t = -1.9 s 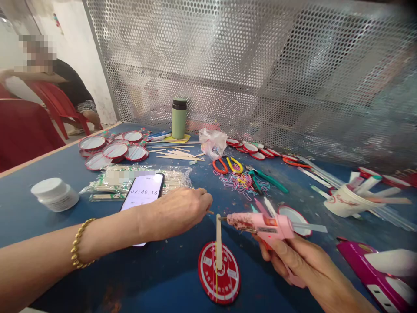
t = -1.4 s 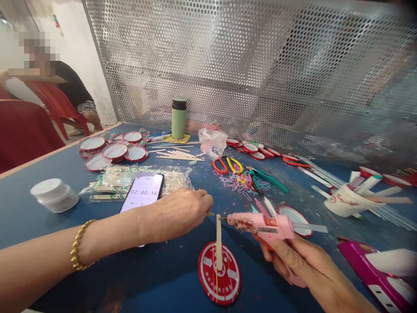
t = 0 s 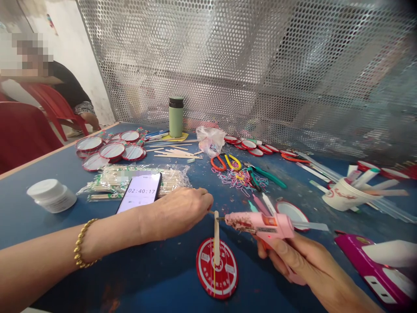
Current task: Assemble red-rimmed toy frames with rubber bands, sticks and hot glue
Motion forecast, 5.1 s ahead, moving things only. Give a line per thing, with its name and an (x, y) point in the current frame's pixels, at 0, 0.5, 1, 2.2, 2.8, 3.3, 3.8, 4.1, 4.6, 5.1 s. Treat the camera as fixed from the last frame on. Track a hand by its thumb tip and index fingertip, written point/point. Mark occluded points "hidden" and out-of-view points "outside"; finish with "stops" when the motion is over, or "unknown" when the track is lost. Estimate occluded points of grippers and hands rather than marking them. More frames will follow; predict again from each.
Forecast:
pink hot glue gun: (267, 228) (288, 226) (294, 228) (290, 230) stops
short wooden crosspiece: (211, 212) (216, 212) (218, 213) stops
right hand: (268, 235)/(259, 257) (288, 234)/(273, 252) (294, 237)/(276, 250) (288, 242)/(272, 252) (289, 241)/(272, 253) (289, 245)/(272, 254) (288, 242)/(274, 256) (290, 244)/(275, 256) stops

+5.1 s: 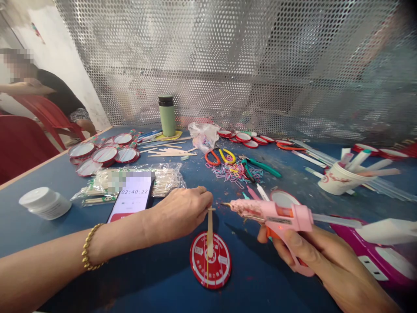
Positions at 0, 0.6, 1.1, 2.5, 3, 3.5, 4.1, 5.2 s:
pink hot glue gun: (279, 217) (277, 218) (276, 218) (328, 229) (303, 226) (334, 229) (377, 250) (313, 222)
red lid with white inside: (285, 198) (285, 198) (285, 198) (285, 198) (285, 198) (285, 198) (308, 213) (282, 200)
left hand: (204, 207)/(204, 210) (203, 207)/(202, 209) (203, 206)/(203, 209) (204, 237)/(196, 243) unknown
right hand: (280, 230)/(268, 244) (279, 232)/(265, 240) (280, 232)/(269, 242) (342, 241)/(324, 223) (315, 237)/(306, 227) (353, 244)/(347, 225) (397, 271)/(399, 245) (324, 233)/(320, 219)

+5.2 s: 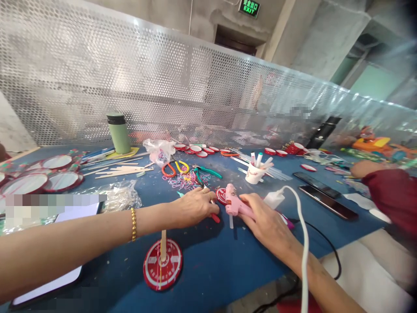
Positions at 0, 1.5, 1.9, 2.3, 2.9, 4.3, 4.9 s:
red-rimmed toy frame with stick neck: (163, 263) (163, 263) (163, 263) (164, 254) (157, 265) (167, 259) (168, 265)
short wooden crosspiece: (164, 216) (164, 216) (164, 216) (161, 204) (155, 191) hidden hidden
left hand: (215, 215)/(215, 216) (175, 187)/(175, 187) (128, 237)/(139, 227) (148, 231)/(154, 231) (138, 215)/(180, 216) (167, 240)/(155, 255) (167, 246)/(153, 261)
right hand: (241, 210)/(238, 201) (221, 239)/(216, 232) (142, 300)/(165, 234) (155, 268)/(162, 225) outside/(171, 223) (179, 205)/(175, 208) (175, 208)/(172, 216)

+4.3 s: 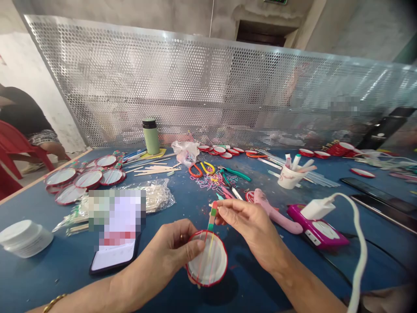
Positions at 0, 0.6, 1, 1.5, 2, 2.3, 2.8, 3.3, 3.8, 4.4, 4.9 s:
red-rimmed toy frame with stick neck: (207, 257) (208, 263) (209, 264) (208, 262) (209, 265) (210, 267) (211, 268) (212, 268) (209, 264) (198, 235) (189, 240)
left hand: (210, 240)/(196, 252) (209, 245)/(194, 257) (209, 245)/(195, 258) (208, 243)/(194, 256) (207, 245)/(195, 259) (209, 247)/(196, 260) (210, 249)/(196, 261) (211, 249)/(195, 262) (208, 245)/(193, 258) (194, 222)/(194, 235) (174, 198)/(177, 204)
right hand: (218, 207)/(212, 209) (215, 209)/(210, 216) (215, 209)/(212, 219) (223, 203)/(213, 210) (215, 208)/(211, 217) (215, 209)/(213, 220) (216, 209)/(215, 221) (217, 209)/(215, 221) (220, 207)/(214, 214) (204, 219)/(203, 233) (190, 225)/(195, 238)

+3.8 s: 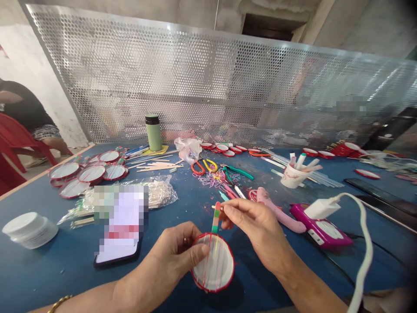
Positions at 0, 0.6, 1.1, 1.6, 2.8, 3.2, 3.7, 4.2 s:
red-rimmed toy frame with stick neck: (212, 261) (201, 232) (190, 237) (191, 233) (190, 230) (197, 256) (198, 262) (200, 263)
left hand: (213, 242)/(197, 255) (198, 219)/(198, 232) (178, 195)/(181, 201) (185, 204)/(189, 216) (184, 210)/(196, 230) (195, 232)/(196, 256) (197, 236)/(196, 259) (199, 238)/(199, 261)
right hand: (224, 205)/(218, 212) (208, 216)/(206, 230) (195, 222)/(198, 235) (198, 219)/(197, 228) unknown

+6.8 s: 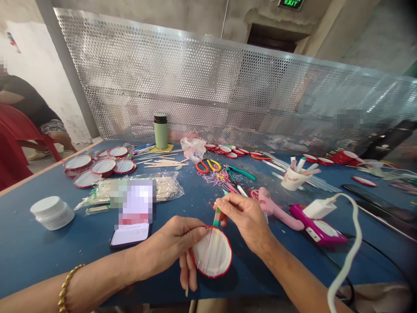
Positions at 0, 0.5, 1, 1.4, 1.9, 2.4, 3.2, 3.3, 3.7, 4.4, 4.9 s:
red-rimmed toy frame with stick neck: (212, 250) (212, 250) (209, 243) (208, 239) (209, 241) (209, 239) (206, 225) stops
thin wooden stick: (187, 291) (186, 289) (185, 282) (184, 278) (183, 279) (184, 279) (192, 264) (193, 263) (194, 261) (189, 262) (189, 265)
left hand: (212, 229)/(210, 251) (211, 229)/(209, 250) (207, 223)/(206, 244) (208, 221)/(211, 241) (207, 222)/(210, 241) (209, 222)/(208, 242) (204, 214)/(209, 228) (204, 212)/(209, 228) (203, 210)/(207, 227) (201, 214)/(202, 226) (202, 218)/(203, 229)
right hand: (216, 198)/(217, 214) (221, 194)/(216, 211) (233, 185)/(220, 200) (224, 189)/(217, 200) (219, 196)/(215, 203) (224, 192)/(218, 200) (219, 200)/(218, 217) (219, 202)/(220, 220) (218, 206)/(216, 219) (212, 203)/(215, 215) (230, 191)/(216, 202)

